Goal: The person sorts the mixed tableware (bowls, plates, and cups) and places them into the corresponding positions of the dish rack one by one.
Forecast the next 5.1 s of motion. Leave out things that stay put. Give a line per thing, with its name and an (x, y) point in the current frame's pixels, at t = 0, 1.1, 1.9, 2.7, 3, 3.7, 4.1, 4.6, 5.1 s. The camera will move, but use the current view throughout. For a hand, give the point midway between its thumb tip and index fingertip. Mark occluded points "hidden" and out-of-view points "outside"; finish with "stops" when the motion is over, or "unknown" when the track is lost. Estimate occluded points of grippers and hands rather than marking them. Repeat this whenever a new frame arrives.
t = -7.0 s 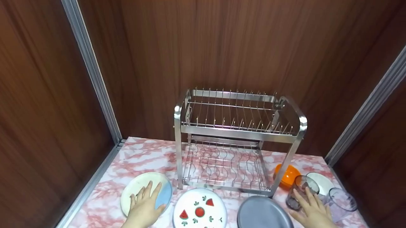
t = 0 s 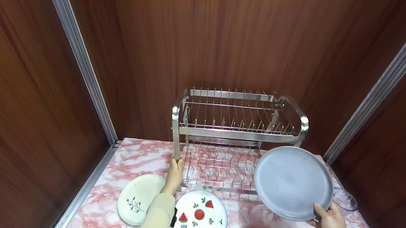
gray plate: (294, 183) hidden (299, 119) (296, 103) (296, 99) (296, 91) (292, 93) (284, 93) (278, 94)

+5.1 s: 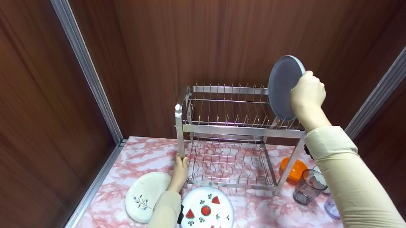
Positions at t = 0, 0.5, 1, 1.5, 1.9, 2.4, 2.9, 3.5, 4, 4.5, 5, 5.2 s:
gray plate: (284, 87) (282, 91) (283, 92) (285, 94) (287, 95) stops
right hand: (307, 80) (301, 84) (304, 85) (308, 86) (312, 87) (312, 89) (310, 92) (308, 96) (309, 103) (320, 119) (301, 155) (291, 168)

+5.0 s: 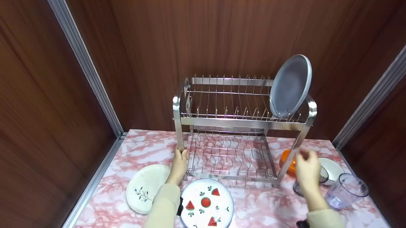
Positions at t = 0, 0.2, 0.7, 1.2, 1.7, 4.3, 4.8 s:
right hand: (302, 148) (291, 161) (271, 181) (253, 194) (237, 199) unknown

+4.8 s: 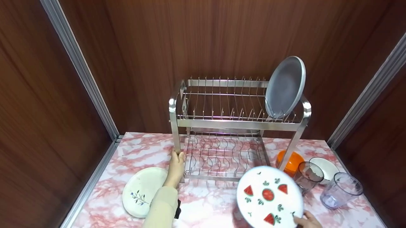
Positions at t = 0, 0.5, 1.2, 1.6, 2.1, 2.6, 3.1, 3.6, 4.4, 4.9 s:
white watermelon-pattern plate: hidden (284, 183) (293, 167) (297, 158) (297, 141) (289, 118) (278, 96) (276, 83) (284, 75) (284, 72)

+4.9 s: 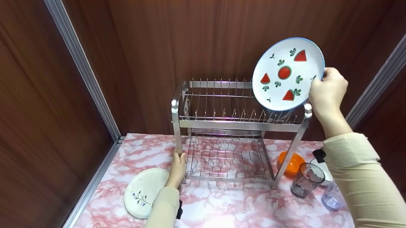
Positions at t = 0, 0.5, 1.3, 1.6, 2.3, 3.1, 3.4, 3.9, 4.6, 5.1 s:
white watermelon-pattern plate: (285, 73) (279, 77) (275, 86) (276, 86) (272, 85) (274, 87) stops
right hand: (321, 75) (312, 71) (294, 74) (293, 75) (288, 78) (291, 84) (292, 86) (293, 89) (311, 108) (306, 133)

